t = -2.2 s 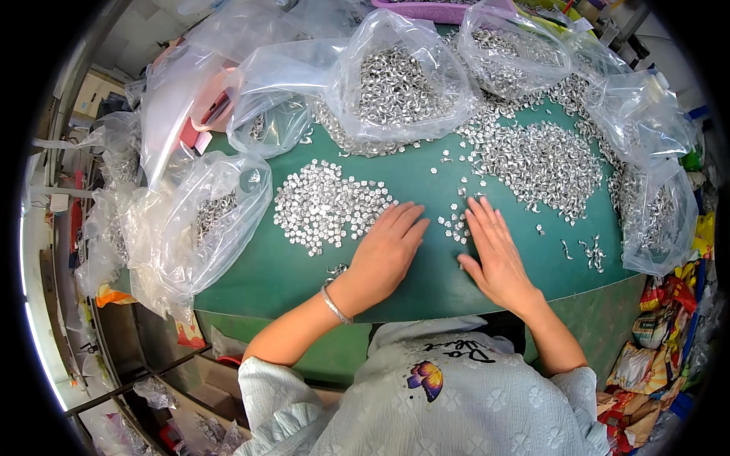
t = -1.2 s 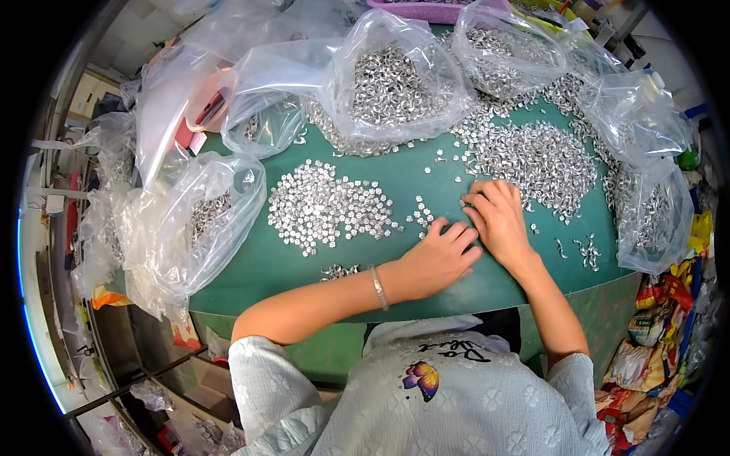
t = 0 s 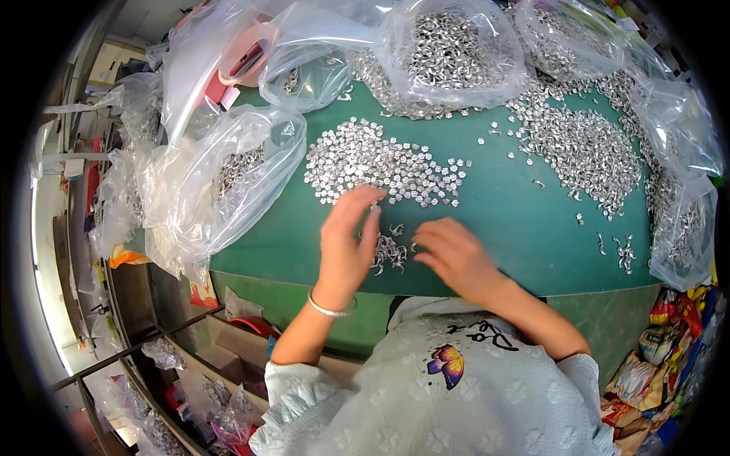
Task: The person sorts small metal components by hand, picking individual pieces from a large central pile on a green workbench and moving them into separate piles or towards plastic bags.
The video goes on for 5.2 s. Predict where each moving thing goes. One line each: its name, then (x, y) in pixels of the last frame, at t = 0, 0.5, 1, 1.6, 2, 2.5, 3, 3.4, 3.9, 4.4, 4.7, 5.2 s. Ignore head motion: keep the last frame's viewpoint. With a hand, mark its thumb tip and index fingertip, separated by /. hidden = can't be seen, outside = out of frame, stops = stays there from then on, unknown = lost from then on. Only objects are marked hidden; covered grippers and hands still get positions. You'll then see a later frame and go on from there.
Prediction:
left hand: (383, 216)/(387, 196) (398, 255)/(402, 243) (367, 256)/(366, 237) (405, 261)/(410, 244) (490, 183)/(504, 144) (492, 203)/(505, 182) (495, 199)/(508, 180) (505, 211)/(515, 193) (501, 216)/(517, 197) (497, 220)/(511, 196) (498, 226)/(517, 207) (497, 227)/(509, 199)
right hand: (425, 254)/(423, 236) (534, 202)/(542, 188) (450, 249)/(452, 240) (510, 229)/(516, 192) (520, 186)/(530, 151) (541, 217)/(548, 190) (539, 218)/(545, 207) (532, 215)/(536, 202) (544, 228)/(550, 216) (551, 237)/(559, 220) (531, 242)/(538, 219) (524, 243)/(531, 222)

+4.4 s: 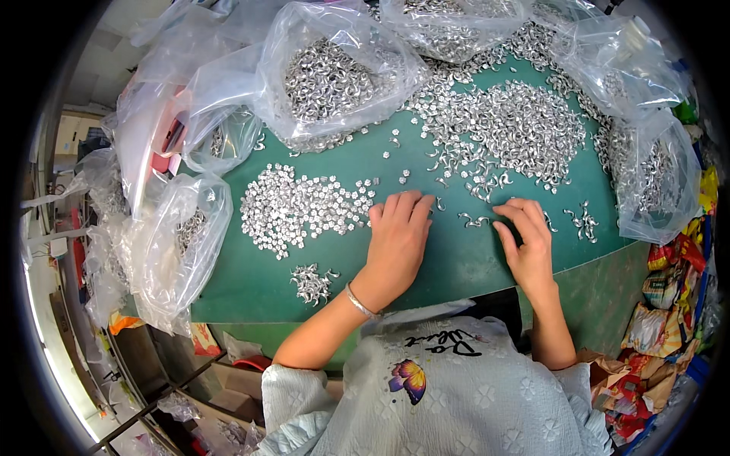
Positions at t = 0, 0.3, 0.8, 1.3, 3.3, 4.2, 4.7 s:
small silver metal piece: hidden hidden hidden hidden hidden (457, 203) (363, 102)
left hand: (429, 225)/(435, 198) (432, 231)/(446, 207) (430, 231)/(435, 201) (429, 251)/(431, 222) (440, 182)/(442, 156) (452, 204)/(454, 191) (362, 112)/(367, 103)
right hand: (492, 228)/(495, 209) (471, 238)/(471, 213) (463, 241)/(463, 219) (433, 203)/(427, 190) (504, 191)/(507, 174) (488, 212)/(480, 201) (477, 239)/(473, 223)

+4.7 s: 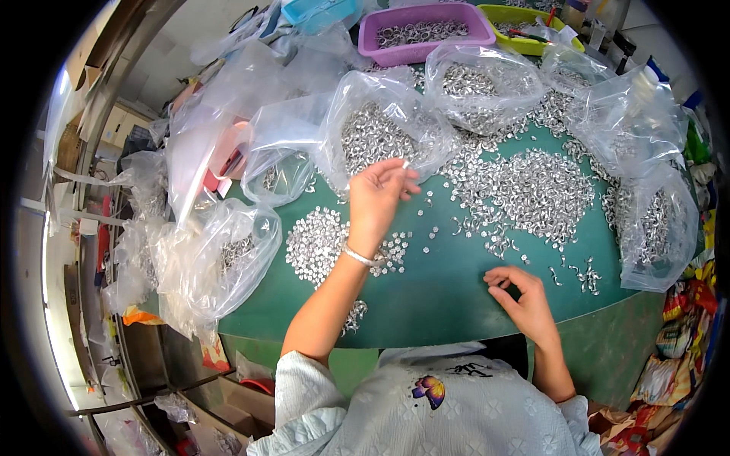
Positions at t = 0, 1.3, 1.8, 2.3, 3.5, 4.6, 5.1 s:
left hand: (405, 173)/(409, 165) (498, 222)/(514, 199) (448, 257)/(459, 226) (451, 263)/(460, 233) (469, 258)/(473, 220) (445, 295)/(454, 271) (471, 286)/(476, 266)
right hand: (491, 290)/(489, 276) (511, 239)/(527, 210) (482, 275)/(481, 251) (510, 238)/(510, 225) (549, 227)/(561, 202) (516, 268)/(516, 261) (500, 279)/(502, 265)

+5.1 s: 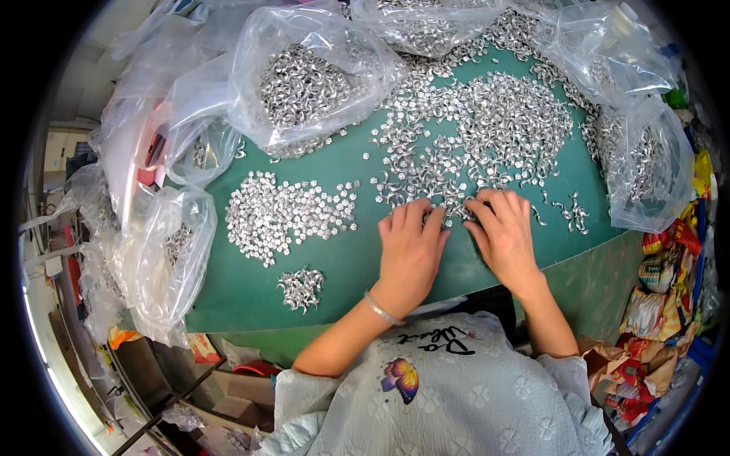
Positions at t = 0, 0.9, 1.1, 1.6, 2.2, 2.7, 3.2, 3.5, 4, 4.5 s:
small bunch of curved metal pieces: hidden (437, 259) (443, 260) hidden hidden hidden hidden (422, 262) (396, 264) (399, 265)
left hand: (439, 235)/(442, 212) (435, 267)/(438, 253) (436, 270)/(441, 253) (418, 253)/(422, 237) (432, 267)/(434, 249) (411, 273)/(411, 253) (446, 263)/(454, 244) (414, 269)/(415, 257) (392, 268)/(394, 255) (389, 274)/(393, 259)
right hand: (472, 223)/(473, 207) (488, 237)/(494, 217) (481, 244)/(486, 225) (478, 236)/(484, 229) (468, 263)/(468, 245) (453, 263)/(449, 249) (487, 239)/(489, 229) (478, 225)/(482, 209) (483, 235)/(482, 224) (474, 227)/(477, 218)

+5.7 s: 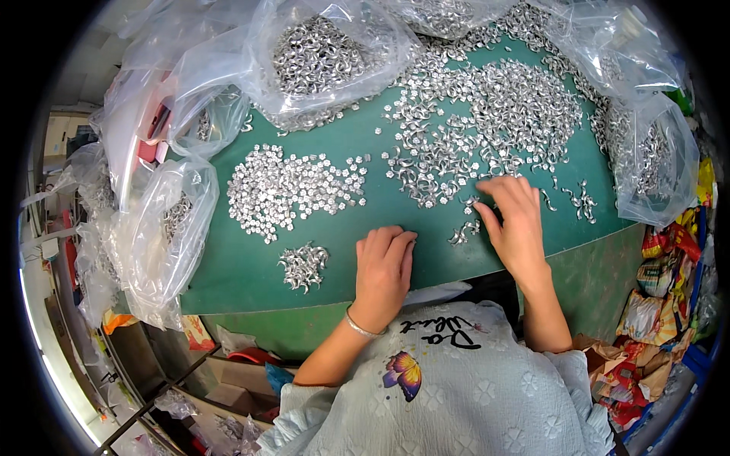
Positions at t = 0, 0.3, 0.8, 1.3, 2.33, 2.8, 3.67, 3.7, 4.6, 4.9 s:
small bunch of curved metal pieces: hidden hidden (422, 241) (397, 241) hidden hidden hidden hidden (351, 256) (351, 256)
left hand: (408, 248)/(412, 236) (410, 245)/(414, 232) (423, 252)/(421, 231) (414, 254)/(419, 237) (390, 255)/(391, 238) (388, 255)/(390, 241) (375, 253)/(375, 241) (375, 253)/(375, 241) (412, 214)/(416, 185) (425, 228)/(432, 201)
right hand: (480, 203)/(484, 195) (464, 220)/(468, 212) (472, 205)/(471, 195) (503, 212)/(506, 206) (446, 222)/(449, 215) (466, 192)/(467, 182) (459, 196)/(452, 185) (464, 192)/(458, 181) (439, 209)/(437, 195) (483, 212)/(479, 199)

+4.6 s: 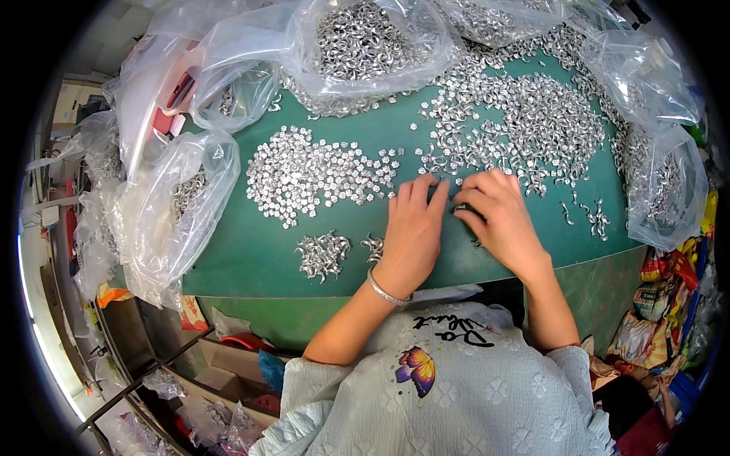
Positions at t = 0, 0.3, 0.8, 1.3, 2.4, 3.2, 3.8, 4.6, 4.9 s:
cluster of wavy metal pieces: (485, 236) (485, 236) (485, 236) (485, 236) (547, 222) (583, 208) (584, 215) (592, 219) (592, 219)
left hand: (435, 213)/(443, 184) (448, 228)/(458, 202) (463, 247)/(475, 221) (460, 253)/(470, 221) (472, 241)/(488, 223) (446, 232)/(454, 222) (439, 227)/(448, 214) (448, 215)/(456, 183) (441, 229)/(446, 199)
right hand: (463, 210)/(463, 197) (505, 218)/(503, 205) (487, 212)/(489, 201) (500, 239)/(512, 218) (530, 227)/(545, 215) (567, 202)/(576, 194) (567, 206)/(575, 199) (527, 190)/(531, 180) (524, 195)/(531, 180)

